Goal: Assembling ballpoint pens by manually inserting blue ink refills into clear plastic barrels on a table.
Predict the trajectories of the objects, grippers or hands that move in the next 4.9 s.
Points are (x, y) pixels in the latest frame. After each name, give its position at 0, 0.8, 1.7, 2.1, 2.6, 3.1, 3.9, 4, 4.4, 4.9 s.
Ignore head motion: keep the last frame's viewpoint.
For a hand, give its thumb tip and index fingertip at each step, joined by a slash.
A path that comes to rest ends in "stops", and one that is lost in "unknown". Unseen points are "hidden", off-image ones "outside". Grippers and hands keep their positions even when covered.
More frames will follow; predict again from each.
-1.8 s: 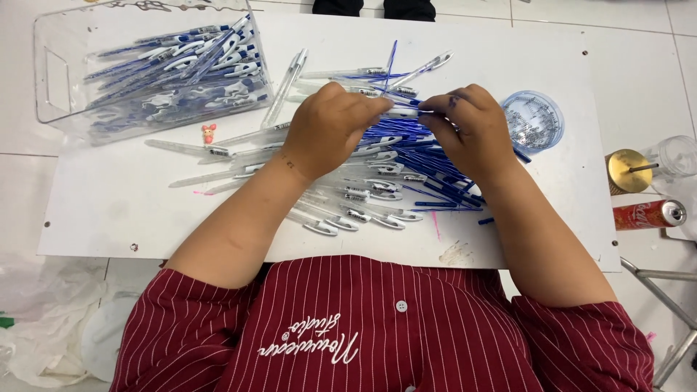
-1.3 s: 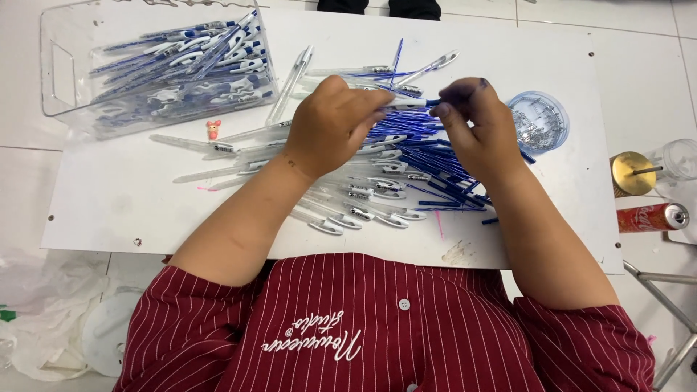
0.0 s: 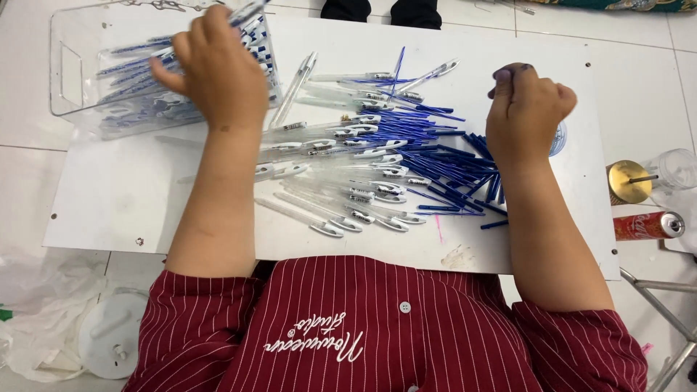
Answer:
clear pen barrel with white clip: (296, 89) (300, 78) (318, 89) (367, 94) (395, 115) (398, 120) (387, 106) (378, 96) (380, 100) (381, 101)
left hand: (230, 28)/(231, 13) (303, 105)/(303, 102) (301, 112)/(301, 107) (349, 104)/(358, 97) (378, 123)/(392, 112) (376, 126)/(397, 117) (371, 115)/(384, 106) (364, 105)/(378, 93) stops
right hand: (508, 70)/(495, 76) (520, 93)/(524, 93) (492, 119)/(495, 111) (459, 105)/(457, 100) (442, 113)/(436, 111) (446, 113)/(442, 109) (437, 115)/(434, 99) (437, 129)/(433, 114) (434, 139)/(428, 126) (432, 139)/(429, 128)

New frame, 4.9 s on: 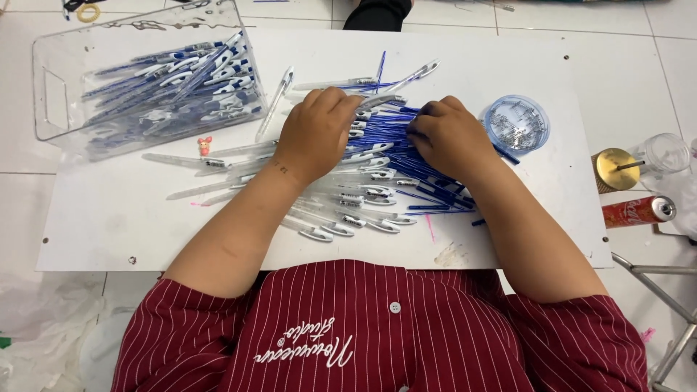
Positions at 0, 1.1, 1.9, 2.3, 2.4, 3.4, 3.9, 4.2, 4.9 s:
clear pen barrel with white clip: (360, 105) (359, 104) (352, 95) (353, 97) (354, 96) (365, 106) (367, 108) (374, 112) (377, 117)
thin blue ink refill: (407, 127) (414, 99) hidden hidden hidden hidden hidden hidden hidden
dark blue pen end piece: hidden hidden hidden hidden (438, 131) (421, 104) (416, 109) (414, 110) (416, 117)
left hand: (349, 111)/(359, 101) (337, 110)/(359, 96) (340, 106)/(351, 93) (341, 109)/(354, 94) (342, 109)/(355, 95) (344, 115)/(365, 101) (347, 118)/(368, 101) (352, 119)/(375, 109) (360, 121)/(377, 113)
right hand: (417, 138)/(413, 128) (450, 92)/(437, 93) (443, 143)/(433, 130) (442, 140)/(435, 125) (443, 143)/(436, 124) (435, 105)/(431, 103) (427, 110)/(425, 106) (432, 103)/(426, 109) (425, 107)/(421, 115)

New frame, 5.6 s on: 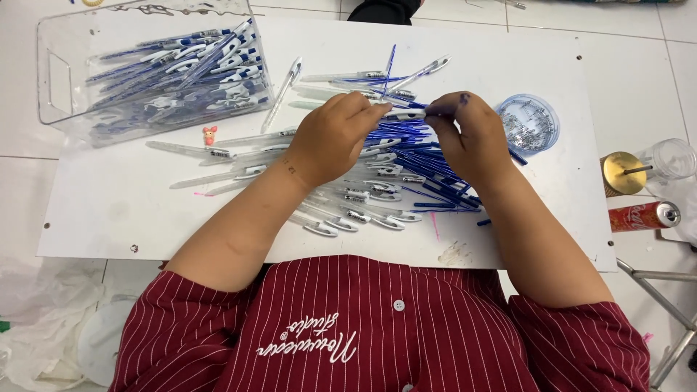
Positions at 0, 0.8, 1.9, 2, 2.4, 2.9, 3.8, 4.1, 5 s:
clear pen barrel with white clip: (386, 112) (389, 121) (387, 114) (384, 106) (229, 26) hidden hidden hidden hidden
clear pen barrel with white clip: hidden hidden hidden hidden (336, 128) (336, 128) (336, 128) (336, 128) (355, 124)
left hand: (371, 118)/(386, 109) (377, 121)/(392, 119) (376, 121)/(388, 112) (367, 111)/(384, 103) (227, 45)/(229, 21) (349, 108)/(356, 80) (352, 134)/(336, 120) (339, 139)/(330, 129) (361, 128)/(351, 116)
right hand: (432, 112)/(429, 107) (435, 109)/(432, 139) (439, 105)/(429, 111) (437, 104)/(426, 97) (507, 70)/(509, 47) (472, 82)/(475, 74) (517, 115)/(526, 111) (518, 122)/(520, 115) (520, 108)/(521, 102)

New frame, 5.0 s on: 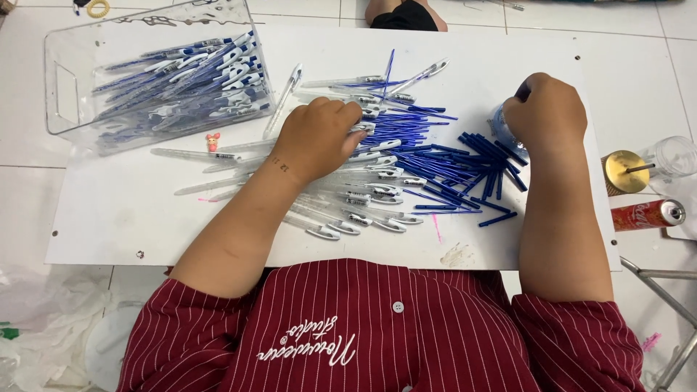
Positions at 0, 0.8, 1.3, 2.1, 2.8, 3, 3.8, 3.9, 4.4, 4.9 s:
clear pen barrel with white clip: (351, 127) (360, 122) (365, 123) (364, 124) (369, 123) (373, 125) (387, 144) (388, 145) (388, 143) (386, 139)
left hand: (360, 131)/(351, 119) (363, 126)/(357, 114) (365, 129)/(361, 115) (365, 130)/(361, 115) (372, 128)/(371, 115) (373, 125)/(377, 116) (385, 144)/(383, 136) (384, 146)/(382, 138) (381, 144)/(385, 134) (379, 141)/(384, 128)
right hand: (521, 107)/(522, 101) (528, 98)/(530, 97) (520, 107)/(522, 100) (494, 130)/(495, 116) (464, 105)/(465, 96) (437, 115)/(434, 101) (405, 143)/(398, 133) stops

